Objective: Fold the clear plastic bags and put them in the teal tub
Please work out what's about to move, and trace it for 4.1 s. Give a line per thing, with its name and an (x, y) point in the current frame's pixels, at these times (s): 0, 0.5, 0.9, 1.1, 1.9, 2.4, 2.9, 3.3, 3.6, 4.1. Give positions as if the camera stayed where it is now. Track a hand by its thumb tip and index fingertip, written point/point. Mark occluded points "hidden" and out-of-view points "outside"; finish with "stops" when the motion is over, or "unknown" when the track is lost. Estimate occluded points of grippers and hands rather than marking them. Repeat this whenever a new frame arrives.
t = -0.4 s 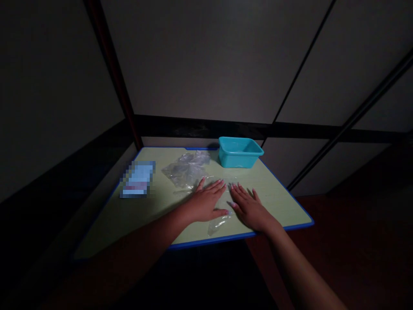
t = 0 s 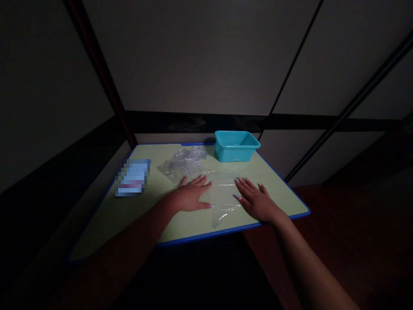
left hand: (212, 206)/(213, 183) (224, 230)/(219, 212) (220, 232)/(220, 209) (223, 238)/(224, 215) (214, 212)/(212, 210) (220, 200)/(226, 200) (222, 201)/(221, 195) (215, 186)/(216, 183) (220, 195)/(221, 184) (212, 191)/(218, 196)

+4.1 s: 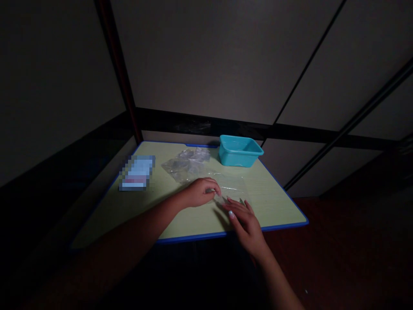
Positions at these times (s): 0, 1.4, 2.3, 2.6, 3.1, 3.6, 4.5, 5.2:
flat clear plastic bag: (225, 188) (221, 197) (223, 191) (219, 191) (221, 194) (222, 195) (226, 198) (225, 194)
left hand: (215, 193)/(220, 198) (210, 220)/(215, 185) (252, 195)/(240, 185) (242, 197)/(230, 186) (216, 207)/(211, 190) (208, 202)/(201, 187) (195, 164)/(189, 154) (251, 199)/(244, 184)
right hand: (229, 215)/(221, 206) (233, 199)/(237, 181) (237, 201)/(236, 183) (237, 195)/(237, 181) (234, 194)/(236, 181) (242, 196)/(245, 182) (247, 198)/(248, 184) (248, 196)/(245, 182)

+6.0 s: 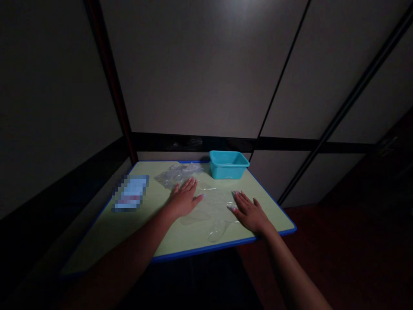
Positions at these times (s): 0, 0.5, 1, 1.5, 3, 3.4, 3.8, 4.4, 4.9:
left hand: (202, 196)/(197, 183) (210, 214)/(207, 193) (208, 214)/(201, 191) (238, 220)/(231, 199) (209, 191)/(206, 182) (223, 204)/(218, 187) (228, 226)/(222, 195) (222, 216)/(214, 187) (232, 229)/(228, 202)

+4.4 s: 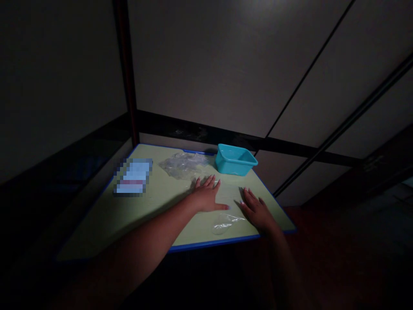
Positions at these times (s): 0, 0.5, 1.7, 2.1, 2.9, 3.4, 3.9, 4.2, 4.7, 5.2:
left hand: (229, 211)/(221, 181) (239, 225)/(234, 197) (231, 214)/(223, 185) (223, 221)/(217, 185) (220, 222)/(217, 185) (246, 218)/(244, 195) (243, 212)/(237, 196) (233, 199)/(228, 187) unknown
right hand: (242, 202)/(243, 189) (243, 202)/(240, 190) (248, 199)/(248, 187) (229, 202)/(227, 188) (234, 204)/(239, 190) (233, 212)/(240, 191) (233, 212)/(240, 193) (230, 210)/(240, 192) unknown

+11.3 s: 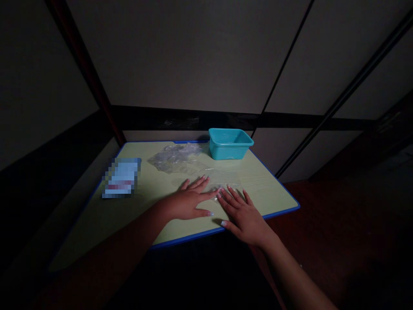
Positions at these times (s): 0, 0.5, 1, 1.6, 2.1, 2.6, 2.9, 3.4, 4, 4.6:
left hand: (209, 215)/(218, 191) (208, 223)/(210, 190) (219, 230)/(223, 194) unknown
right hand: (221, 224)/(216, 196) (222, 227)/(219, 198) (222, 228)/(221, 198) (227, 230)/(223, 203) (245, 220)/(240, 198) unknown

